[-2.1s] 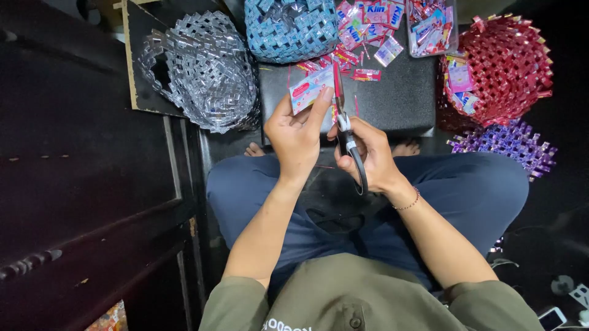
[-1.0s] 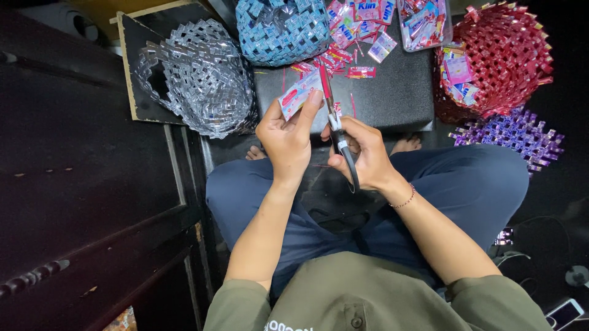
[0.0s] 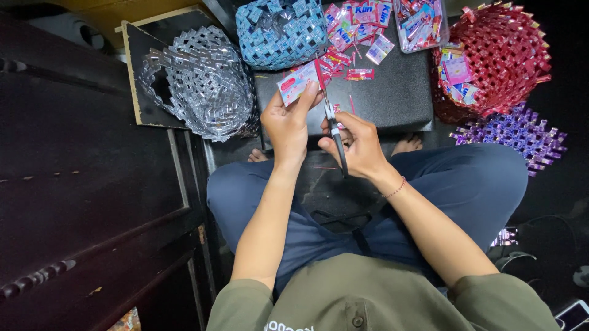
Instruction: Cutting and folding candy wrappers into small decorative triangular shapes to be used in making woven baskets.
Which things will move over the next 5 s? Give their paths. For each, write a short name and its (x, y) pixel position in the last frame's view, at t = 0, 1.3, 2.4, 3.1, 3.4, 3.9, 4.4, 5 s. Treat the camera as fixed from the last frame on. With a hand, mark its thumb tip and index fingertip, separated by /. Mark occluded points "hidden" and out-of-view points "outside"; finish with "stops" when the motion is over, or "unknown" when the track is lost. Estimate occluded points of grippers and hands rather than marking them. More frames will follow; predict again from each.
black-handled scissors: (332, 122) (333, 115) (368, 101) (369, 101) (373, 87) stops
pale blue and pink wrapper: (300, 82) (305, 77) (291, 80) (297, 77) (310, 79) (330, 97) (340, 102) (332, 108)
left hand: (316, 83)/(306, 82) (316, 81)/(308, 82) (295, 80)/(295, 81) (299, 84)/(299, 80) (314, 90)/(301, 74) (331, 105)/(321, 85) (346, 116)/(331, 90) (321, 108)/(320, 99)
right hand: (320, 138)/(324, 125) (324, 125)/(328, 122) (370, 119)/(380, 106) (367, 120)/(380, 104) (347, 78)/(347, 69) (346, 91)/(344, 88) (348, 98)/(350, 104) (348, 117)/(343, 106)

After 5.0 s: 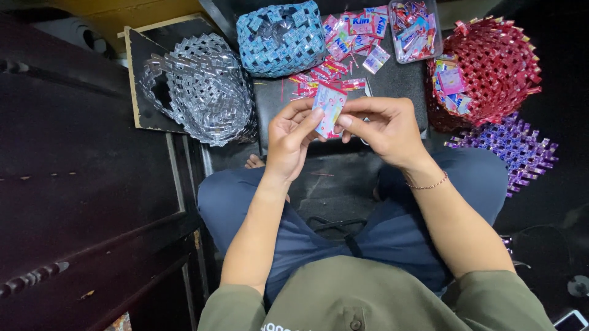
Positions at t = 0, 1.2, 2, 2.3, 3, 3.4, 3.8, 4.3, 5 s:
pale blue and pink wrapper: (329, 111) (331, 113) (333, 113) (333, 113) (339, 106) stops
left hand: (317, 111)/(317, 102) (321, 114)/(321, 106) (329, 117)/(326, 107) (333, 118)/(321, 92) (340, 122)/(341, 108) stops

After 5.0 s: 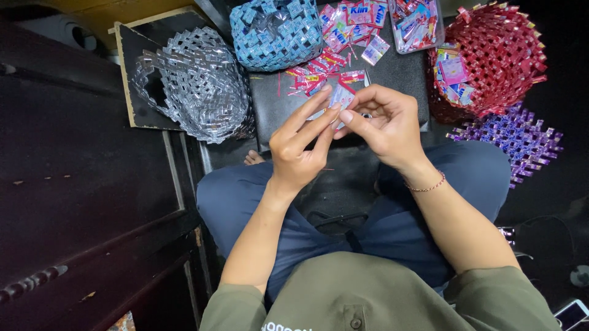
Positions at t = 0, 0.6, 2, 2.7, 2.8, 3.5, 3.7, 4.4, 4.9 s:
right hand: (344, 113)/(345, 106) (344, 113)/(345, 107) (342, 114)/(344, 109) (343, 114)/(345, 111) (344, 115)/(346, 112) (345, 115)/(342, 111) (345, 114)/(341, 111) (342, 113)/(334, 111) (342, 111)/(335, 112)

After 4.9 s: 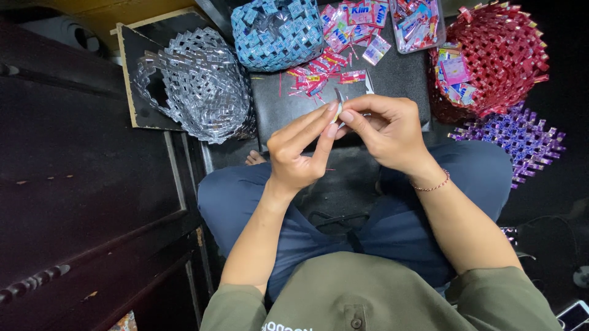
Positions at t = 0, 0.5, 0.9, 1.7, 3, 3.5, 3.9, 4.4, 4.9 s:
pale blue and pink wrapper: (337, 111) (337, 110) (337, 110) (338, 110) (340, 96) (337, 99) (335, 100) (332, 107) (334, 113)
left hand: (335, 122)/(337, 106) (335, 122)/(337, 105) (334, 123)/(337, 106) (336, 122)/(339, 105) (345, 118)/(348, 102) (337, 111)/(337, 101) (333, 109)/(331, 97) (327, 109)/(333, 84) (334, 109)/(338, 89)
right hand: (343, 111)/(335, 112) (344, 114)/(336, 112) (343, 117)/(337, 112) (346, 115)/(340, 110) (352, 106)/(348, 100) (345, 102)/(343, 94) (345, 105)/(343, 97) (333, 110)/(332, 110) (336, 112)/(335, 115)

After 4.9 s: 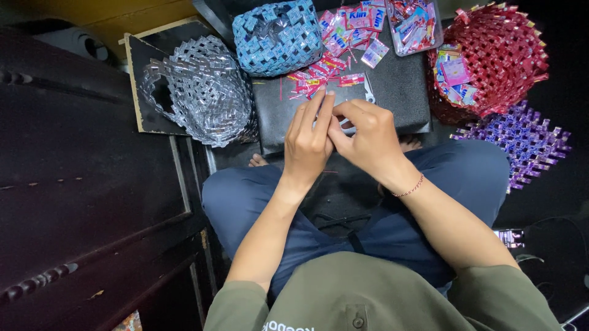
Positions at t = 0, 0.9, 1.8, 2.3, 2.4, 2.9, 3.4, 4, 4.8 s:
pale blue and pink wrapper: (330, 114) (332, 105) (330, 101) (330, 104) (332, 106) (329, 117) (332, 125) (333, 120) (325, 112)
left hand: (331, 110)/(334, 91) (324, 115)/(324, 91) (316, 109)/(316, 89) (326, 109)/(327, 93) (331, 110)/(333, 96) (319, 116)/(328, 116) (328, 128)/(330, 130) (326, 122)/(328, 120) (322, 113)/(317, 103)
right hand: (333, 113)/(332, 116) (343, 106)/(338, 85) (344, 93)/(337, 83) (341, 104)/(331, 84) (344, 104)/(334, 89) (329, 126)/(334, 110) (337, 125)/(331, 126) (338, 125)/(338, 128) (326, 116)/(329, 104)

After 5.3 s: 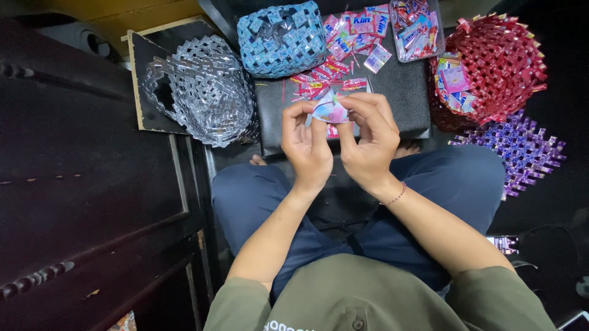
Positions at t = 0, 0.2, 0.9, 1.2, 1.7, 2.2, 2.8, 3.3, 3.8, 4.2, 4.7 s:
pale blue and pink wrapper: (329, 109) (331, 107) (335, 104) (341, 107) (343, 113) (337, 115) (337, 109) (338, 118) (348, 110) (347, 108) (333, 107)
left hand: (322, 111)/(316, 108) (332, 111)/(319, 106) (325, 103)/(332, 84) (331, 109)/(339, 95) (335, 111)/(343, 104) (329, 118)/(330, 113) (332, 119)/(329, 113) (339, 121)/(336, 110) (346, 117)/(347, 105) (344, 117)/(336, 102) (330, 112)/(320, 107)
right hand: (337, 108)/(339, 97) (338, 107)/(341, 99) (339, 105)/(337, 104) (349, 103)/(344, 101) (348, 117)/(347, 111) (358, 114)/(344, 126) (357, 125)/(340, 116) (344, 132)/(348, 99) (347, 118)/(351, 100) (352, 109)/(361, 103) (335, 114)/(344, 103)

